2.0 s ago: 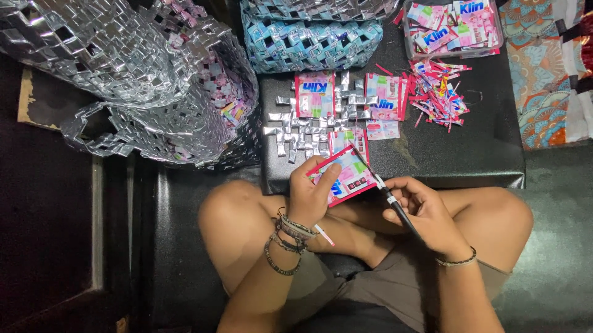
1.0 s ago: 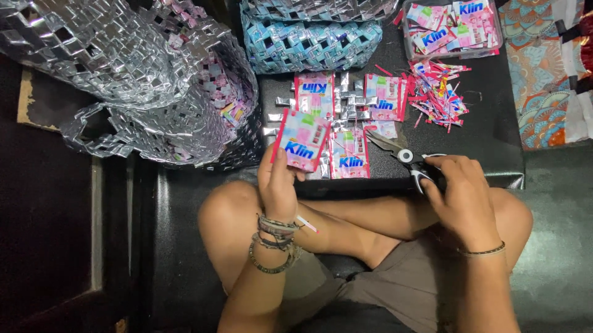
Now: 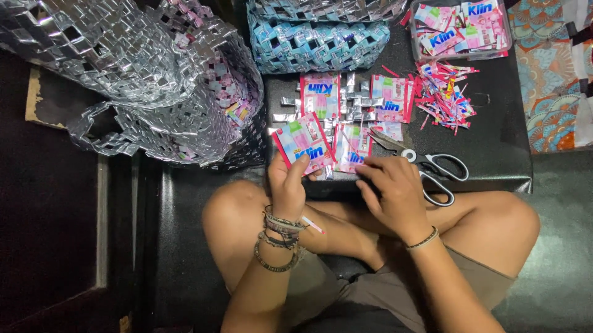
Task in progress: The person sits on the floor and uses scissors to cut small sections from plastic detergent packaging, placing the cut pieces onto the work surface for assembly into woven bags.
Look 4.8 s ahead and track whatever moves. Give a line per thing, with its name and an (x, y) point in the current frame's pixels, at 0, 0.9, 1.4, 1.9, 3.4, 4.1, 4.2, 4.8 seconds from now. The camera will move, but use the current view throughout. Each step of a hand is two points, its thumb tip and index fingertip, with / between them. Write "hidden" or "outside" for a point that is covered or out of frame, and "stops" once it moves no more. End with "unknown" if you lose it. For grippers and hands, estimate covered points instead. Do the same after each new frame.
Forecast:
pink Klin detergent sachet: (303, 143) (306, 141) (323, 148) (316, 146) (307, 145) stops
pink Klin detergent sachet: (353, 149) (354, 157) (388, 156) (430, 150) (373, 192) (342, 169) (336, 165) (356, 185)
thin pink packaging strip: hidden hidden hidden hidden (375, 190) (432, 135) (425, 138) (427, 145)
left hand: (305, 155)/(305, 153) (313, 154)/(312, 154) (324, 158)/(320, 152) (312, 157)/(296, 127) (363, 191)/(359, 195) (326, 175)/(326, 163) (321, 172)/(323, 162) (346, 176)/(349, 178)
right hand: (358, 180)/(358, 167) (355, 182)/(357, 170) (409, 168)/(410, 165) (441, 166)/(449, 165) (367, 195)/(379, 174) (444, 159)/(439, 143) (450, 156)/(448, 139) (392, 186)/(377, 174)

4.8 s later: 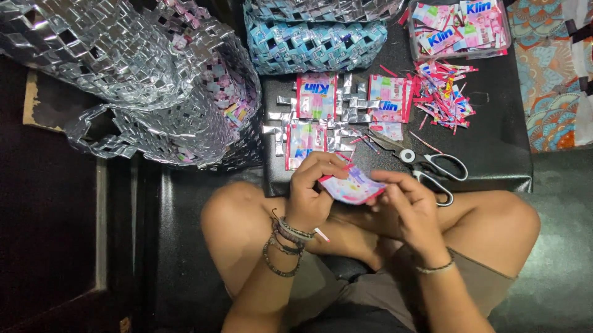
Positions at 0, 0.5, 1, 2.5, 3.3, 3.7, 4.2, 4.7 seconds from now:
black and white scissors: (409, 156) (409, 156) (405, 159) (375, 196) (375, 195) (373, 192) (374, 190) (372, 187)
pink Klin detergent sachet: (352, 185) (352, 176) (339, 172) (331, 164) stops
left hand: (343, 176)/(347, 178) (344, 177)/(349, 183) (336, 170)/(339, 184) (325, 163)/(327, 170) (325, 164)/(327, 167) (326, 160)/(329, 169) (327, 160)/(331, 173) (328, 160)/(332, 173)
right hand: (390, 186)/(375, 174) (379, 190)/(388, 163) (413, 190)/(422, 167) (373, 230)/(376, 199) (373, 228)/(377, 201) (370, 220)/(375, 196) (370, 218)/(375, 195) (368, 214)/(372, 193)

